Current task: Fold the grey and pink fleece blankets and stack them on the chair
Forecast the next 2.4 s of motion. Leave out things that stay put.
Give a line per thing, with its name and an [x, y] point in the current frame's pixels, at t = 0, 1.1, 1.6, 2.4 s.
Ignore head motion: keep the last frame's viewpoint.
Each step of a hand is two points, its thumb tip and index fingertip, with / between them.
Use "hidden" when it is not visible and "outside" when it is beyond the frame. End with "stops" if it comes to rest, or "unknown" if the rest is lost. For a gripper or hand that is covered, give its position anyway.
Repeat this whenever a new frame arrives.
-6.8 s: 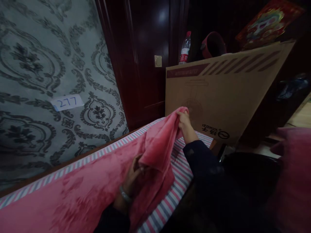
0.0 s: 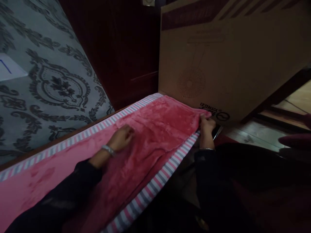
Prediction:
pink fleece blanket: [112, 172] [88, 171] [93, 179] [91, 187]
left hand: [138, 141]/[136, 140] [137, 169]/[143, 166] [93, 220]/[95, 195] [88, 166]/[96, 159]
right hand: [200, 114]/[200, 117] [206, 119]/[213, 113] [163, 147]/[160, 139] [142, 122]/[138, 117]

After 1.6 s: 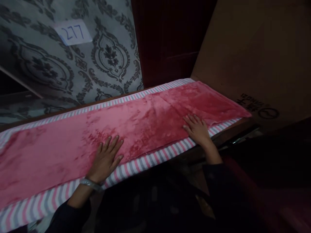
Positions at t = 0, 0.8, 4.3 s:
pink fleece blanket: [124, 129] [123, 134] [134, 112]
left hand: [122, 154]/[124, 141] [123, 118]/[128, 117] [155, 119]/[159, 112]
right hand: [184, 125]/[182, 118] [170, 97]/[167, 92] unknown

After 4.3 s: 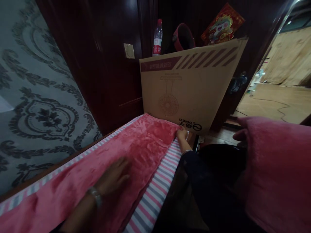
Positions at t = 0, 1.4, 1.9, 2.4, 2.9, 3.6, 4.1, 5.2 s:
pink fleece blanket: [97, 178] [132, 167] [138, 165] [142, 160] [139, 161] [127, 169] [111, 160] [104, 189]
left hand: [127, 173]/[129, 162] [134, 123]/[133, 126] [137, 120]/[136, 122] [144, 115]/[143, 117] unknown

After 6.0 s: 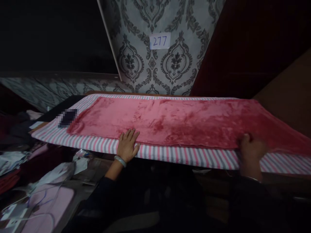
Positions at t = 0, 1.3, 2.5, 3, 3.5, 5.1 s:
pink fleece blanket: [177, 122] [172, 127] [174, 123] [179, 129] [172, 125] [192, 119]
left hand: [139, 143]/[139, 133] [135, 100]/[133, 100] [94, 108]/[91, 110] unknown
right hand: [241, 133]/[242, 131] [185, 117]/[186, 113] [185, 121]/[188, 115] [186, 120]/[188, 116] [185, 118]/[187, 115] [156, 108]/[160, 100]

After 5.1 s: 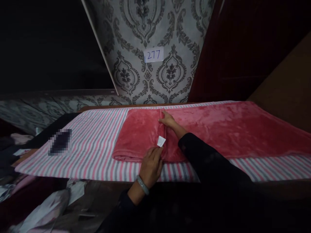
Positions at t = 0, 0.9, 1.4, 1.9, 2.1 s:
pink fleece blanket: [199, 129] [196, 130] [192, 131] [180, 123] [177, 122]
left hand: [159, 159]/[164, 147] [166, 165]/[172, 153] [123, 160]/[119, 145] [123, 160]/[121, 147] [122, 159]/[120, 148]
right hand: [159, 120]/[161, 111] [164, 121]/[164, 111] [166, 118]/[167, 110] [147, 112]/[144, 108] [139, 112]/[139, 112]

